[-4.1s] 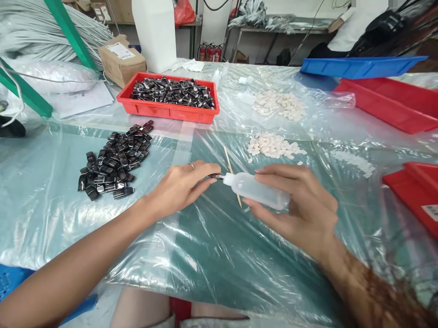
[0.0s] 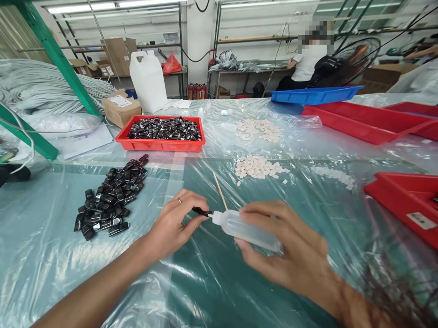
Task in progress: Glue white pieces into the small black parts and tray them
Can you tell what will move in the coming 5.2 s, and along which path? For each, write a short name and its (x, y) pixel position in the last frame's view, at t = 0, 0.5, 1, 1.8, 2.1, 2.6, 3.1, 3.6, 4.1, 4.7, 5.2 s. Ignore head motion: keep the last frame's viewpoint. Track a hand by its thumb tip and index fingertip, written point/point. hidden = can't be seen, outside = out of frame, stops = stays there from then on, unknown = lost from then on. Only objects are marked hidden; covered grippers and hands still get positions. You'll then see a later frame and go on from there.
translucent glue bottle: (249, 231) (219, 212) stops
small black plastic part: (201, 211) (201, 207) (209, 222) (215, 229) (217, 234) (193, 207) (198, 211) (201, 219) (212, 232) (218, 238) (217, 239)
small white piece: hidden hidden hidden (222, 226) (213, 215) (202, 202) (206, 207) (211, 215) (222, 230) (227, 235) (225, 235)
left hand: (206, 213)/(207, 213) (205, 211)/(201, 206) (213, 227)/(211, 220) (222, 236)/(220, 231) (222, 241)/(220, 241) (200, 213)/(200, 207) (205, 218)/(203, 209) (209, 224)/(206, 218) (219, 240)/(217, 234) (224, 245)/(222, 243) (223, 246)/(223, 243)
right hand: (240, 233)/(238, 221) (215, 222)/(215, 205) (239, 181)/(237, 184) (229, 232)/(222, 232) (227, 241)/(219, 248) (327, 163)/(327, 159) (320, 148)/(327, 143) (243, 200)/(238, 202) (231, 228)/(222, 230) (235, 236)/(224, 235) (234, 243)/(217, 237)

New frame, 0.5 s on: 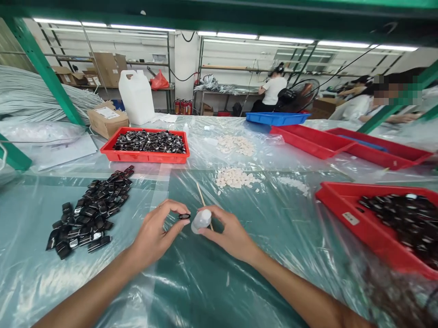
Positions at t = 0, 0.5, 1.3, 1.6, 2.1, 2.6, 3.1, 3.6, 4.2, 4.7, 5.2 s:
small black plastic part: (184, 216) (191, 230) (197, 236) (198, 240) (177, 216) (182, 220) (185, 228) (194, 239) (200, 244) (199, 245) (192, 244)
small white piece: hidden hidden (202, 232) (195, 223) (186, 212) (190, 216) (194, 223) (203, 235) (207, 240) (205, 241) (203, 239)
left hand: (188, 219)/(185, 215) (195, 234)/(194, 227) (203, 242)/(201, 237) (203, 247)/(201, 247) (184, 222)/(184, 216) (188, 226)/(187, 218) (192, 232)/(189, 226) (200, 245)/(198, 240) (204, 250)/(203, 248) (204, 251)/(203, 248) unknown
right hand: (198, 230)/(198, 214) (219, 191)/(218, 194) (208, 237)/(201, 236) (207, 246)/(199, 251) (286, 176)/(287, 172) (281, 164)/(286, 159) (220, 208)/(216, 210) (210, 233)/(202, 236) (213, 241)/(203, 239) (213, 248)/(197, 242) (211, 251)/(196, 251)

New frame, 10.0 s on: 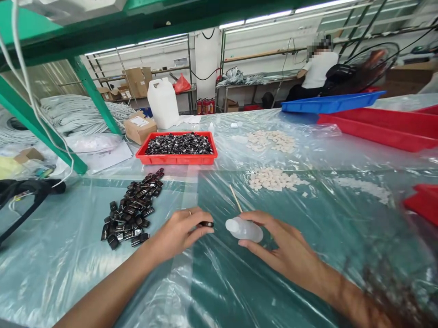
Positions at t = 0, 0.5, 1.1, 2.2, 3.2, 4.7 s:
translucent glue bottle: (245, 230) (243, 235) (246, 231) (251, 238) (257, 232) (256, 247)
small black plastic part: (207, 224) (212, 228) (212, 224) (214, 228) (212, 224) (213, 234)
left hand: (213, 229)/(212, 223) (214, 234)/(221, 226) (211, 224)/(217, 220) (213, 228)/(218, 225) (213, 227)/(222, 227) (216, 236)/(218, 233)
right hand: (241, 238)/(236, 220) (241, 243)/(235, 228) (248, 241)/(237, 221) (254, 252)/(242, 235) (255, 239)/(252, 224) (258, 270)/(242, 248)

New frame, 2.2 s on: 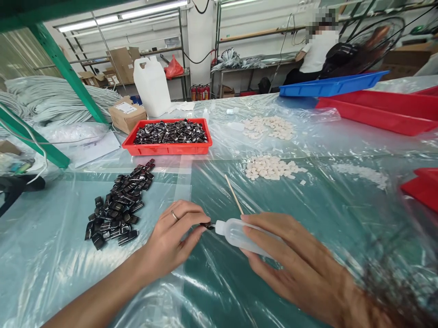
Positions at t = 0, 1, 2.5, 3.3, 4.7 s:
translucent glue bottle: (248, 236) (256, 230) (253, 245) (225, 223) (218, 221)
small black plastic part: (206, 225) (203, 221) (205, 232) (207, 234) (253, 262)
left hand: (205, 226)/(211, 222) (204, 225)/(215, 223) (209, 233)/(210, 231) (213, 237)/(211, 232) (265, 273)/(259, 266)
right hand: (250, 249)/(237, 232) (252, 237)/(249, 221) (254, 266)/(237, 248) (231, 233)/(227, 212) (257, 201)/(250, 199)

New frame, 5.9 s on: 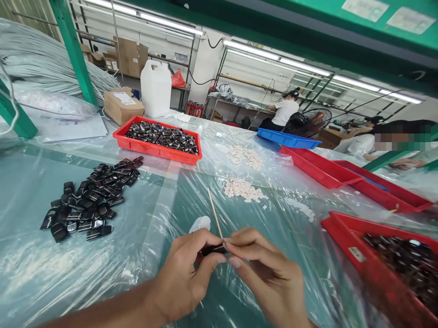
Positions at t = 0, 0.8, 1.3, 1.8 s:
small black plastic part: (214, 250) (227, 282) (220, 266) (213, 250)
small white piece: (225, 245) (236, 285) (230, 266) (224, 248)
tiny translucent white piece: hidden hidden (267, 193) (231, 245)
left hand: (224, 253)/(222, 255) (229, 289)/(230, 289) unknown
right hand: (226, 257)/(223, 251) (313, 192)/(308, 193) (271, 192)/(265, 195) (235, 247)/(233, 250)

